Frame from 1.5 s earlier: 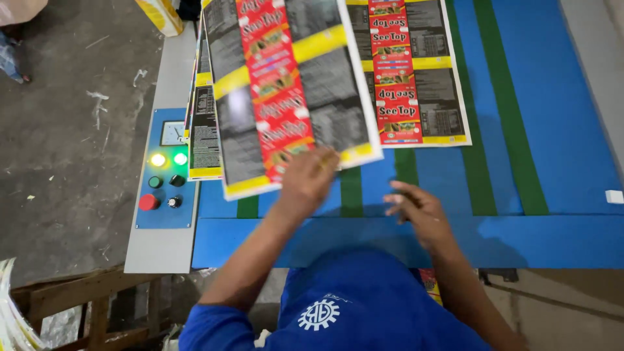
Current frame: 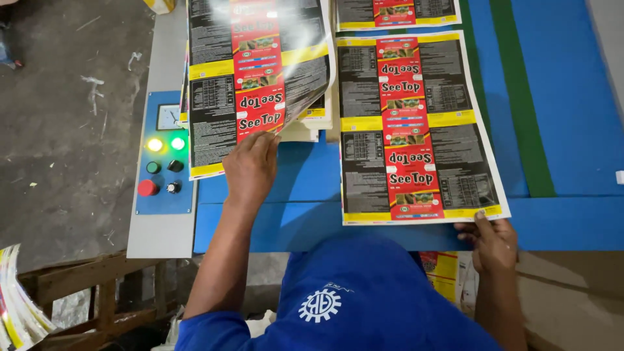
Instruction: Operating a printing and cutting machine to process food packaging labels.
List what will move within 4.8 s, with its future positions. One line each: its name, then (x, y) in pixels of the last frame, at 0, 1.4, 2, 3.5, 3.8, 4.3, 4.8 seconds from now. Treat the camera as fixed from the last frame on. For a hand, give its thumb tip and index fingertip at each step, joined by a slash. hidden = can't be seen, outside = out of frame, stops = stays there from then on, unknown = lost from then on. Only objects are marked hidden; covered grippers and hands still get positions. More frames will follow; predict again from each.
printed SeeTop label sheet: (408, 125) (374, 6) (374, 6) hidden hidden hidden hidden
printed SeeTop label sheet: (258, 66) (367, 111) (406, 131) (396, 44) stops
printed SeeTop label sheet: hidden (243, 37) (244, 36) (293, 101) (329, 115) (404, 127) (411, 128)
printed SeeTop label sheet: hidden hidden hidden (183, 50) (183, 50) (183, 50) (249, 28)
left hand: (276, 137)/(272, 136) (278, 127)/(270, 107) (274, 117)/(263, 113) (362, 198)/(363, 182) (326, 160)/(324, 149) (287, 130)/(273, 105) (261, 94)/(260, 94)
right hand: (480, 212)/(475, 207) (450, 204)/(450, 196) (484, 223)/(481, 216) (392, 188)/(386, 178) (427, 192)/(424, 185) (483, 219)/(481, 213) (484, 223)/(479, 216)

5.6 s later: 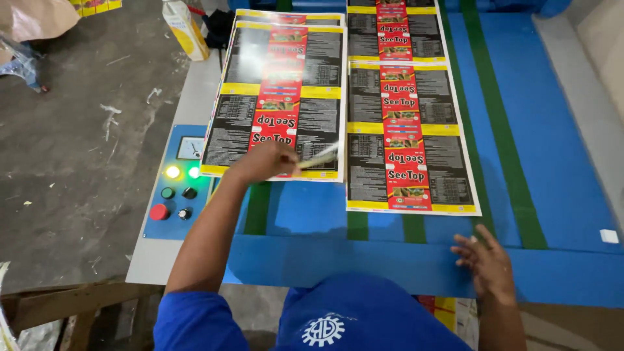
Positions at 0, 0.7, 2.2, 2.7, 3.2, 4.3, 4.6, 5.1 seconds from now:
printed SeeTop label sheet: (279, 93) (323, 111) (413, 149) (403, 105) stops
printed SeeTop label sheet: hidden (240, 94) (283, 103) (292, 111) (355, 150) (442, 168) (428, 156) (427, 53)
printed SeeTop label sheet: hidden hidden hidden (281, 26) (281, 26) (302, 87) (298, 97) (296, 104)
left hand: (298, 174)/(295, 167) (363, 222)/(370, 204) (286, 152)/(283, 143) (328, 199)/(331, 184) (331, 186)/(327, 164) (301, 158)/(297, 163) (305, 171)/(299, 175) (312, 185)/(312, 178)
right hand: (474, 240)/(478, 227) (385, 212)/(378, 201) (469, 234)/(465, 230) (437, 233)/(435, 221) (435, 232)/(431, 228) (485, 267)/(483, 262) (476, 250)/(472, 246) (468, 233)/(469, 223)

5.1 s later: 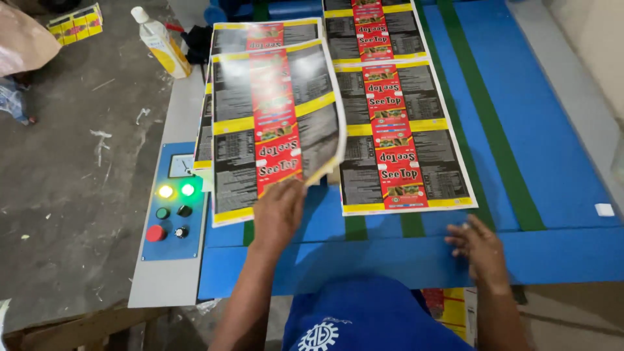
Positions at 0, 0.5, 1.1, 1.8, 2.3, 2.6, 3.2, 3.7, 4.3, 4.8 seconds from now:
printed SeeTop label sheet: (275, 117) (326, 148) (415, 160) (418, 163) (396, 140) (376, 69) stops
printed SeeTop label sheet: (263, 35) (263, 35) (263, 35) (279, 88) (283, 109) (285, 111) (342, 149) (404, 171) (407, 168) (389, 150)
printed SeeTop label sheet: hidden hidden hidden hidden hidden (253, 86) (253, 86) (253, 86) (266, 87) (263, 111)
left hand: (303, 192)/(302, 186) (359, 228)/(361, 212) (290, 174)/(272, 147) (288, 161)/(285, 165) (301, 176)/(297, 179) (307, 188)/(306, 183) (339, 202)/(338, 190) (294, 173)/(278, 150) (286, 160)/(280, 167) (299, 186)/(293, 190)
right hand: (464, 224)/(464, 214) (403, 224)/(397, 220) (483, 248)/(479, 241) (480, 255)/(477, 248) (454, 214)/(450, 212) (447, 219)/(447, 208) (427, 224)/(425, 220) (481, 254)/(479, 250) (481, 262)/(481, 256) (457, 230)/(453, 226)

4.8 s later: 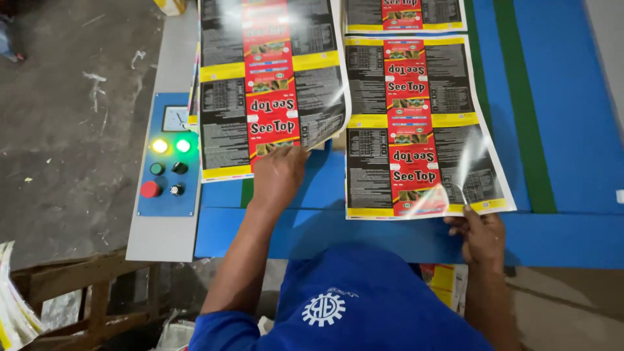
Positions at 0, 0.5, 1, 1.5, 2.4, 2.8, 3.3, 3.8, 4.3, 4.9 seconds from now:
printed SeeTop label sheet: (409, 121) (413, 11) (413, 11) (413, 11) (413, 11) (413, 11) hidden hidden hidden hidden
printed SeeTop label sheet: (268, 66) (285, 91) (353, 124) (424, 141) (419, 131) (411, 96) (418, 7) stops
printed SeeTop label sheet: hidden (256, 32) (256, 32) (256, 32) (278, 56) (276, 60) (334, 99) (408, 118) (448, 141) (448, 127)
printed SeeTop label sheet: hidden hidden hidden hidden hidden hidden (230, 24) (230, 24) (274, 29) (288, 57)
left hand: (304, 154)/(298, 158) (338, 186)/(339, 177) (329, 160)/(326, 144) (294, 130)/(283, 106) (306, 144)/(298, 147) (302, 142)/(296, 144) (379, 205)/(382, 193) (301, 138)/(287, 112) (281, 119)/(277, 116) (304, 146)/(294, 154)
right hand: (466, 208)/(463, 204) (436, 207)/(432, 195) (445, 202)/(444, 195) (494, 232)/(493, 226) (476, 224)/(473, 220) (466, 177)/(460, 172) (398, 203)/(391, 195) (470, 219)/(468, 212) (487, 239)/(483, 233) (478, 230)/(473, 224)

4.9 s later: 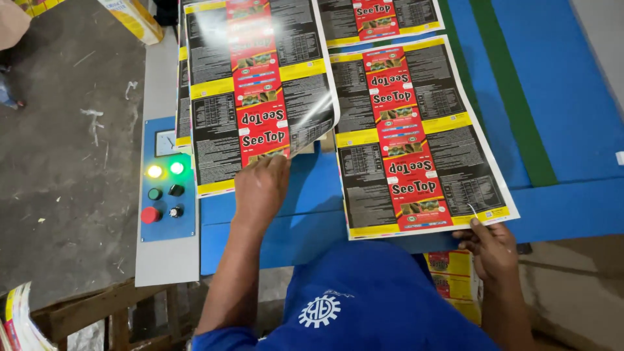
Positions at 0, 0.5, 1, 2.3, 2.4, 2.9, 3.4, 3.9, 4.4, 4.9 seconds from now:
printed SeeTop label sheet: (402, 132) (356, 15) (356, 15) (356, 15) (356, 15) (356, 15) (356, 15) (356, 15) hidden hidden
printed SeeTop label sheet: (256, 80) (243, 93) (296, 124) (403, 136) (400, 134) (384, 105) (350, 26) stops
printed SeeTop label sheet: hidden outside outside (242, 59) (242, 60) (228, 60) (278, 119) (378, 120) (402, 153) (395, 142)
printed SeeTop label sheet: hidden hidden hidden hidden hidden hidden (118, 102) (118, 102) (181, 124) (190, 116)
left hand: (288, 160)/(279, 169) (283, 167)/(281, 163) (372, 219)/(370, 205) (274, 142)/(260, 147) (277, 148)/(264, 152) (247, 129)/(244, 133) (364, 212)/(366, 201) (282, 168)/(267, 145) (258, 149)/(250, 152) (274, 172)/(263, 159)
right hand: (474, 220)/(469, 215) (458, 180)/(454, 172) (398, 199)/(391, 195) (479, 228)/(475, 221) (478, 225)/(473, 219) (461, 184)/(456, 179) (400, 204)/(394, 192) (473, 210)/(471, 202) (487, 234)/(484, 228) (479, 223)/(474, 216)

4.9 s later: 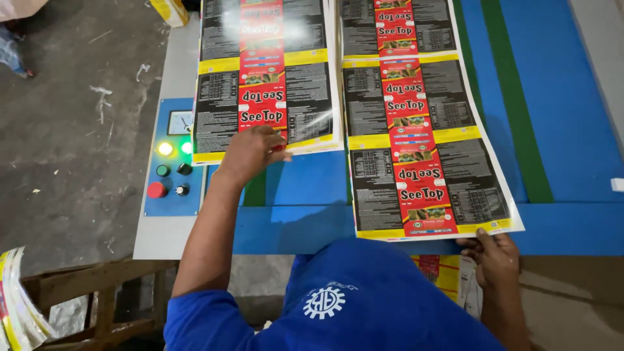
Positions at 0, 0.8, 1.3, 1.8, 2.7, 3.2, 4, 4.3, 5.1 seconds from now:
printed SeeTop label sheet: (412, 138) (403, 101) (384, 20) (384, 20) (384, 20) (384, 20) (384, 20) (384, 20) hidden
printed SeeTop label sheet: (261, 62) (265, 71) (336, 125) (395, 144) (403, 151) (397, 114) (399, 70) (397, 55) outside
printed SeeTop label sheet: hidden hidden (222, 96) (222, 96) (258, 74) (254, 81) (263, 83) (268, 81) (280, 67)
left hand: (289, 159)/(279, 146) (261, 132)/(258, 132) (351, 197)/(357, 182) (324, 187)/(324, 176) (287, 155)/(275, 157) (268, 153)/(264, 150) (266, 148)/(263, 145) (271, 148)/(267, 146) (291, 153)/(288, 148)
right hand: (481, 232)/(477, 225) (461, 182)/(457, 175) (392, 204)/(385, 191) (455, 216)/(453, 212) (467, 244)/(465, 238) (445, 178)/(440, 177) (415, 154)/(420, 137) (412, 127)/(415, 111) (391, 80)/(402, 58)

